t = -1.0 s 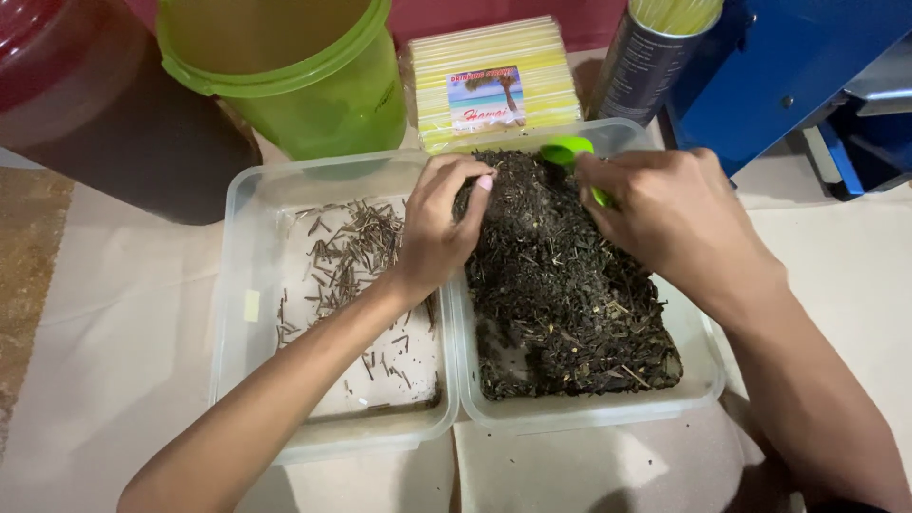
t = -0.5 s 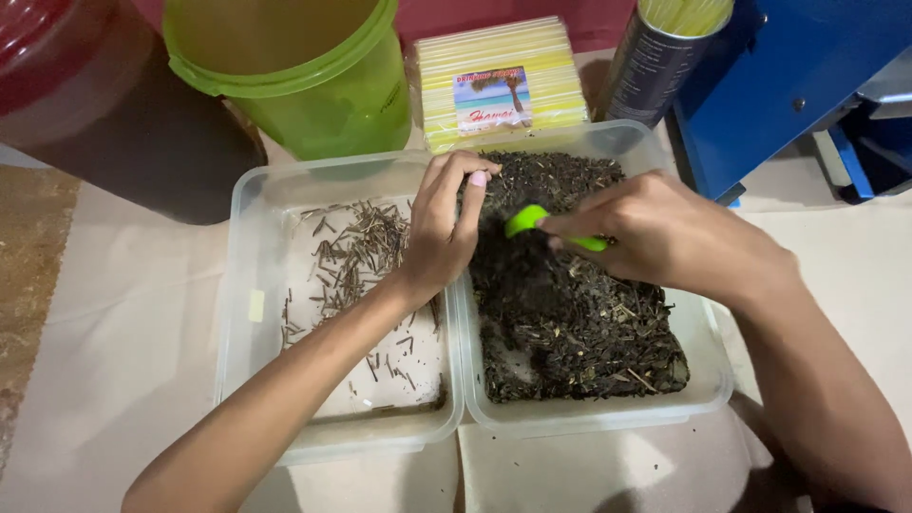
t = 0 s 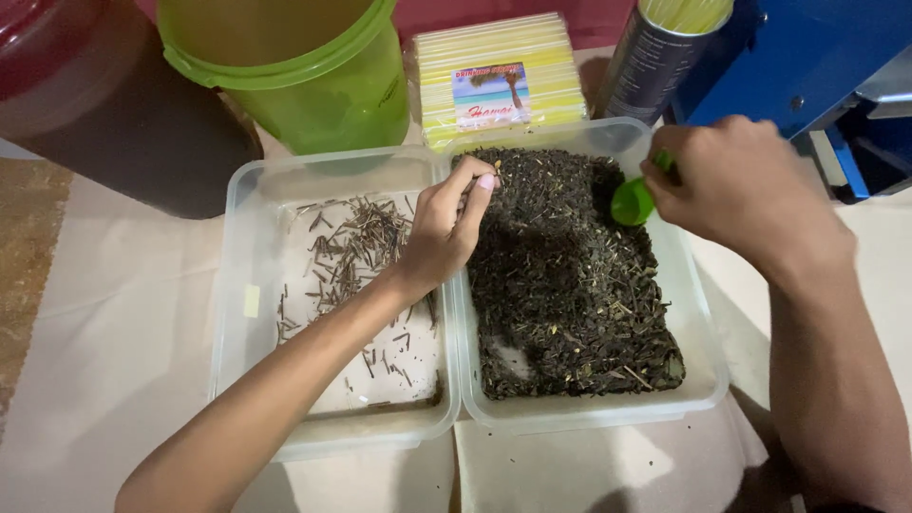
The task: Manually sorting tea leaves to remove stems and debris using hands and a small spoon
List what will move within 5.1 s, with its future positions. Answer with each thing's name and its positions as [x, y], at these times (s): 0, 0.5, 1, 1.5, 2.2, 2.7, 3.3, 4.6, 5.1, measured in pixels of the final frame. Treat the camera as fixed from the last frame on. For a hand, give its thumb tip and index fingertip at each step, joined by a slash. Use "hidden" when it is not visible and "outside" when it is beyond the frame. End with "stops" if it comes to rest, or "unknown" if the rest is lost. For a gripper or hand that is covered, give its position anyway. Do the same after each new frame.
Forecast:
small green plastic spoon: [644, 187] [599, 167] [597, 155] stops
thin tea stem: hidden hidden [561, 215] [535, 206] [524, 193] [519, 192] [519, 186] [518, 195] [520, 198]
left hand: [490, 180]/[498, 190] [485, 179]/[491, 179] [490, 181]/[497, 183] [515, 203]/[523, 193] [508, 203]/[514, 186] [506, 198]/[514, 182] [510, 196]/[515, 179] [511, 203]/[517, 189] [511, 205]/[518, 189]
right hand: [666, 175]/[673, 168] [613, 139]/[609, 122] [582, 219]/[586, 218] [566, 217]/[570, 211] [550, 197]/[542, 192] [542, 203]/[530, 196] [541, 191]/[530, 189] [537, 196]/[527, 200] [541, 198]/[534, 200]

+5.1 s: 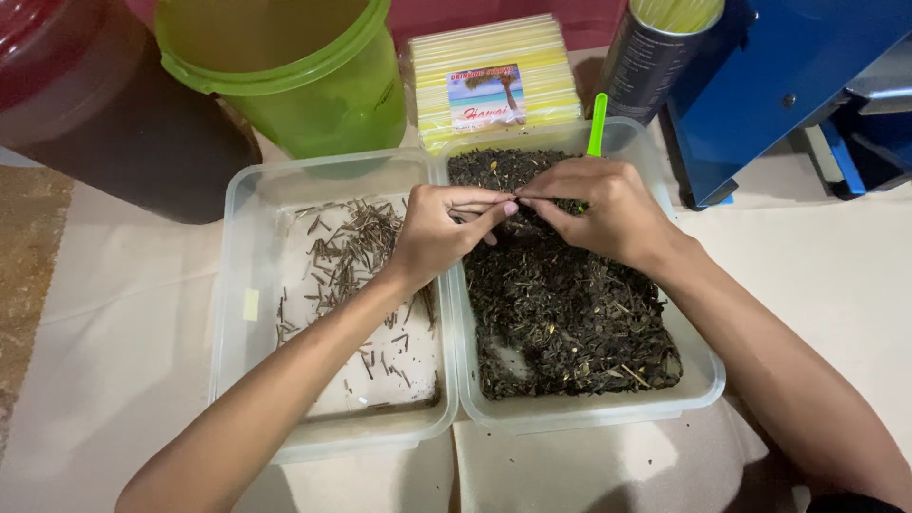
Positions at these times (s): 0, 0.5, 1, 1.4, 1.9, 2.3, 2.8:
thin tea stem: [516, 200] [515, 200] [513, 201] [509, 196] [490, 170] stops
left hand: [507, 206]/[514, 191] [505, 207]/[511, 192] [504, 205]/[511, 188] [502, 199]/[509, 189] [493, 179]/[492, 169] [487, 182]/[494, 169] [481, 182]/[486, 168]
right hand: [537, 199]/[529, 202] [534, 205]/[526, 205] [535, 205]/[526, 205] [530, 205]/[521, 202] [531, 280]/[511, 272] [573, 268]/[559, 257] [548, 257]/[525, 247]

